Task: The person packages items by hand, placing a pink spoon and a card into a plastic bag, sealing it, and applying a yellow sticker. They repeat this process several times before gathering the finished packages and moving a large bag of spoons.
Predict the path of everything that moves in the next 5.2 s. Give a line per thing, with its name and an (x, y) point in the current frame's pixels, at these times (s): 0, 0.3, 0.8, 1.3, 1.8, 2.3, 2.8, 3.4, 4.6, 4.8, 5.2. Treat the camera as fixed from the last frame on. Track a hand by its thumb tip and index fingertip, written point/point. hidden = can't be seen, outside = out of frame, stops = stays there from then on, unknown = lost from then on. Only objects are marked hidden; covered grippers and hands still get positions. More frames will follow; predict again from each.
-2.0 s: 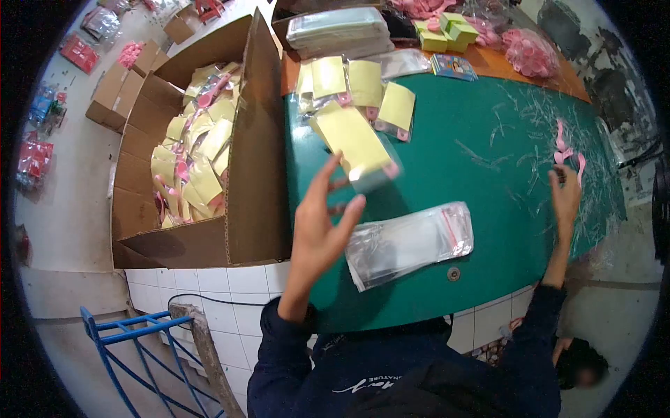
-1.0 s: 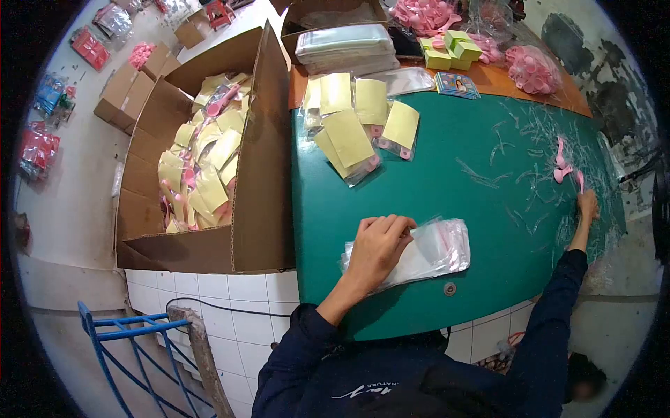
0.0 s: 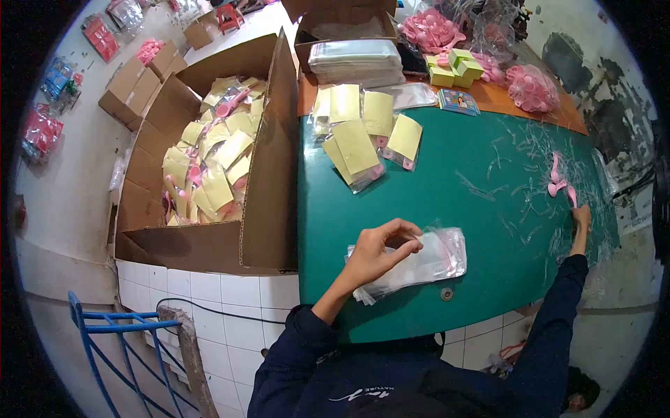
pink plastic spoon: (573, 196) (583, 189) (460, 235) (449, 221) (450, 192) (420, 232) (394, 216) (387, 228) (388, 241) (394, 246) (406, 250)
clear plastic bag: (411, 259) (412, 261) (425, 263) (416, 255) (407, 241) (406, 243) (399, 224) (394, 231) (400, 238) (400, 240) (407, 245)
picture card with yellow back: hidden hidden hidden hidden hidden (457, 95) (457, 95) (458, 99) (439, 205) (432, 215) (423, 238)
left hand: (415, 244)/(415, 235) (419, 249)/(418, 246) (439, 245)/(440, 240) (420, 222)/(421, 222) (401, 217)/(402, 214) (413, 223)/(420, 214) (373, 206)/(397, 216) (373, 204)/(395, 207) (387, 208)/(400, 212) (394, 219)/(402, 216) (410, 233)/(407, 191)
right hand: (573, 208)/(581, 209) (583, 200)/(589, 201) (476, 243)/(474, 243) (528, 193)/(524, 174) (486, 185)/(484, 179) (442, 202)/(444, 197) (454, 90)/(450, 99) (467, 102)/(478, 102) (473, 202)/(468, 187) (463, 212)/(457, 198) (427, 240)/(421, 227)

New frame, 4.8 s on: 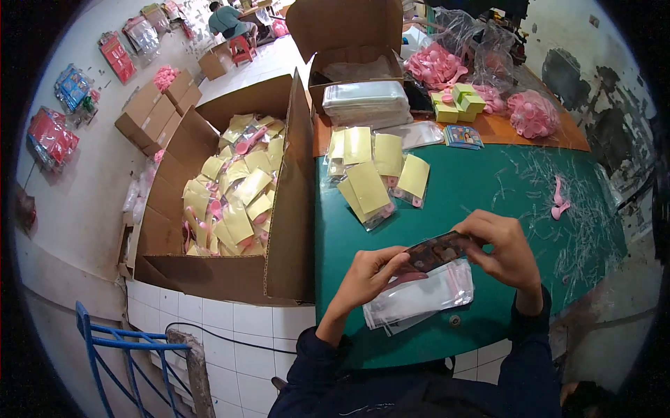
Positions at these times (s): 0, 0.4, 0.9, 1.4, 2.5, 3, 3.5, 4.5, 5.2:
pink plastic spoon: (403, 278) (414, 283) (423, 258) (410, 306) (412, 288) (416, 292) (427, 308) (430, 325) (396, 231)
clear plastic bag: (408, 273) (414, 279) (426, 247) (405, 275) (406, 287) (409, 287) (419, 306) (419, 305) (384, 210)
picture card with yellow back: (435, 251) (430, 271) (427, 241) (405, 257) (406, 265) (407, 268) (415, 284) (418, 299) (383, 205)
left hand: (404, 254)/(411, 252) (418, 267)/(415, 228) (395, 263)/(388, 221) (393, 310)/(383, 279) (392, 312)/(388, 282) (399, 316)/(411, 308) (402, 335)/(400, 319) (404, 337)/(401, 327) (376, 260)/(365, 230)
right hand: (464, 246)/(458, 235) (433, 272)/(428, 261) (450, 247)/(448, 237) (420, 319)/(412, 297) (453, 344)/(453, 333) (518, 244)/(523, 217) (435, 324)/(438, 314) (439, 323)/(440, 319) (545, 201)/(551, 195)

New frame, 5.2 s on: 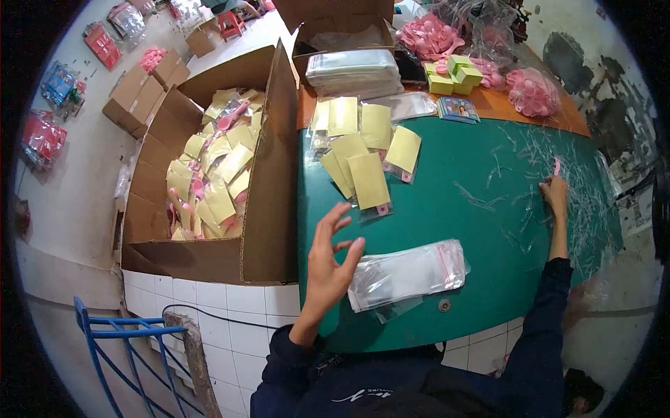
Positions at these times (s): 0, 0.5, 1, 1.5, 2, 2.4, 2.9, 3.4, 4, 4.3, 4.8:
pink plastic spoon: (550, 192) (546, 191) (561, 174) (454, 240) (413, 227) (487, 165) (463, 184) (437, 185) (410, 203) (382, 237) (379, 234)
clear plastic bag: (406, 274) (406, 274) (406, 274) (406, 274) (406, 274) (412, 277) (406, 243) (395, 238) (392, 242) (379, 239) (380, 220)
left hand: (359, 242)/(346, 209) (344, 264)/(336, 242) (371, 268)/(368, 245) (436, 252)/(437, 244) (420, 245)/(425, 234) (439, 256)/(428, 240) (407, 222)/(403, 216) (402, 221)/(397, 209) (389, 213)/(406, 219) (375, 205)/(395, 205) (368, 207)/(392, 206)
right hand: (543, 183)/(550, 178) (544, 193)/(550, 190) (575, 167)/(576, 168) (516, 220)/(514, 215) (482, 225)/(485, 198) (507, 182)/(501, 176) (478, 153)/(477, 145) (462, 153)/(463, 149) (423, 178)/(429, 168) (415, 216)/(392, 198) (470, 106)/(476, 103)

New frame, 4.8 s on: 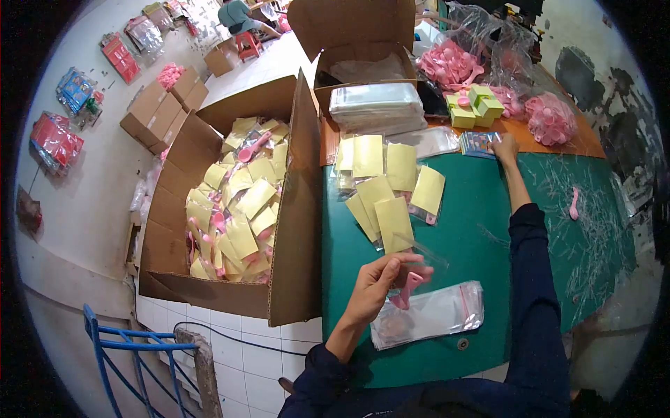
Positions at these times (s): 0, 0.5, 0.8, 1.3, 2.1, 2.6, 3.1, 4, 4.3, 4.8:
pink plastic spoon: (407, 289) (410, 280) (416, 287) (425, 299) (451, 284) (445, 306) (439, 325) (442, 332) (444, 339) (444, 352)
clear plastic bag: (408, 277) (420, 278) (422, 291) (434, 303) (448, 284) (435, 306) (432, 314) (437, 328) stops
picture card with yellow back: (481, 142) (470, 243) (471, 265) (441, 294) (442, 265) (437, 286) (432, 298) (435, 306) (436, 313) (436, 324)
left hand: (395, 259)/(419, 256) (423, 249)/(433, 252) (432, 261)/(436, 260) (441, 279)/(436, 239) (415, 298)/(406, 261) (415, 336)/(409, 301) (415, 335)/(410, 299) (419, 348)/(434, 342) (416, 354)/(420, 342) (423, 358)/(418, 354)
right hand: (491, 139)/(496, 136) (485, 231)/(490, 222) (487, 258)/(493, 247) (456, 285)/(450, 271) (460, 292)/(463, 276) (431, 343)/(431, 330) (419, 364)/(421, 355) (449, 346)/(450, 331) (450, 352)/(451, 345) (448, 347)/(452, 343)

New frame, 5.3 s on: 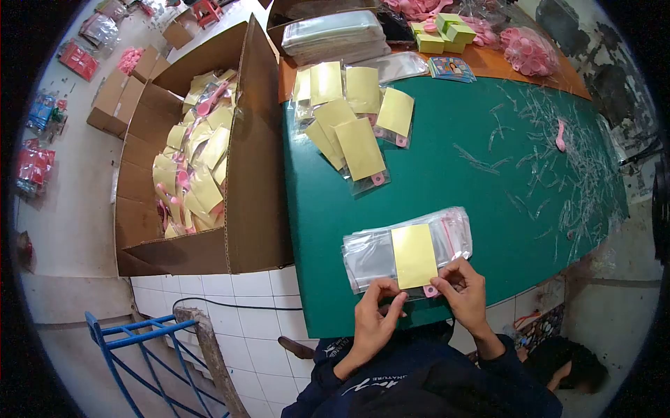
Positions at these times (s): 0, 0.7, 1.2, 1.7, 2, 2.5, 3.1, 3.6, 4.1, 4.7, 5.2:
pink plastic spoon: (429, 288) (395, 162) (395, 162) (395, 162) (395, 162) hidden hidden hidden hidden hidden hidden
pink plastic spoon: (560, 136) (560, 136) (564, 124) (558, 126) (564, 119) (503, 199) (475, 167) (465, 152) (393, 176) (339, 212) (331, 242)
clear plastic bag: (416, 260) (380, 136) stops
picture card with yellow back: (415, 255) (378, 132) stops
left hand: (403, 296)/(397, 284) (364, 213)/(345, 176) (341, 235)/(328, 207) (355, 238)/(344, 213) (355, 241)/(346, 217) (459, 176)/(457, 163) (428, 152)/(429, 151) (419, 155)/(425, 155) (363, 181)/(371, 176) (321, 214)/(329, 212) (311, 239)/(320, 237)
right hand: (433, 281)/(441, 276) (549, 138)/(558, 138) (559, 134)/(564, 127) (558, 137)/(565, 132) (558, 128)/(564, 128) (481, 198)/(482, 186) (540, 139)/(533, 118) (488, 172)/(474, 166) (527, 152)/(536, 129) (485, 203)/(484, 160) (504, 152)/(494, 135)

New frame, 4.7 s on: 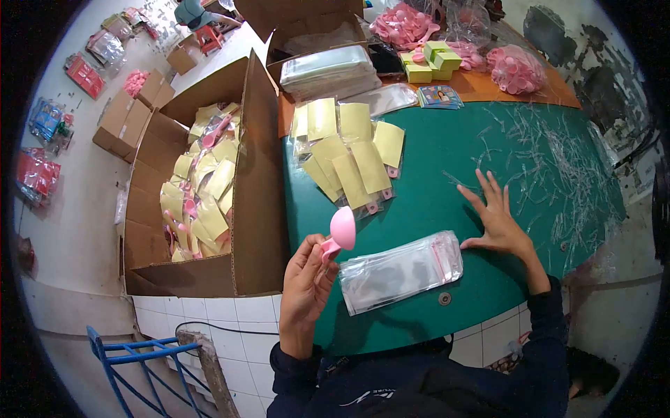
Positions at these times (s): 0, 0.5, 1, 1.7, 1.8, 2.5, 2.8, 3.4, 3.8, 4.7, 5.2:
pink plastic spoon: (334, 240) (328, 266) (305, 282) (425, 222) (426, 217) (432, 198) (441, 208) (431, 211) (410, 231) (350, 235) (358, 228)
clear plastic bag: (401, 272) (401, 272) (401, 272) (401, 272) (401, 272) (401, 268) (399, 268) (387, 256) (394, 257) (360, 220) (369, 220)
picture card with yellow back: (440, 96) (440, 96) (440, 96) (440, 96) (440, 96) (440, 96) (440, 96) (440, 96) (440, 96) (439, 90) (397, 195)
left hand: (317, 242)/(324, 240) (309, 264)/(317, 262) (290, 288)/(296, 283) (416, 241)/(419, 244) (415, 236)/(418, 240) (408, 252)/(403, 242) (403, 242)/(397, 236) (394, 234)/(390, 216) (398, 229)/(406, 229) (349, 194)/(370, 194) (373, 191)/(378, 203)
right hand: (473, 225)/(469, 185) (491, 174)/(481, 159) (572, 127)/(566, 116) (429, 223)/(410, 216) (426, 228)/(410, 223) (446, 198)/(437, 184) (452, 190)/(454, 180) (453, 192)/(462, 179) (427, 211)/(435, 202) (454, 85)/(458, 82) (424, 177)/(429, 168)

